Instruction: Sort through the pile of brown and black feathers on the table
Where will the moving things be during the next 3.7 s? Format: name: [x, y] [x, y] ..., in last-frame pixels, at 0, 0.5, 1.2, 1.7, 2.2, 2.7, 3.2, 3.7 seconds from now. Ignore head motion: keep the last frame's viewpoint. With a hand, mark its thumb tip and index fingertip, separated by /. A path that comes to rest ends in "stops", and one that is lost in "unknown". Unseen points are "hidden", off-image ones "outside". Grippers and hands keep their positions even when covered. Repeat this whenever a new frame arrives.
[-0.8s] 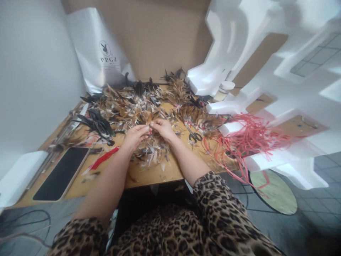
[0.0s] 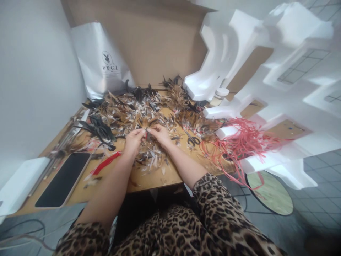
bunch of brown feathers: [144, 124] [146, 125] [144, 123] [144, 124] [183, 115] [191, 120] hidden hidden
left hand: [146, 131]/[145, 131] [149, 134]/[146, 134] [147, 131]/[145, 133] [147, 132]/[144, 134] [145, 131]/[146, 129] [143, 130]/[144, 128] [130, 126]/[132, 125] [128, 126]/[131, 125]
right hand: [147, 129]/[150, 130] [149, 132]/[150, 133] [147, 133]/[149, 134] [147, 132]/[149, 132] [183, 116]/[182, 120] [191, 126]/[188, 128] [185, 120]/[184, 118] [149, 133]/[148, 134]

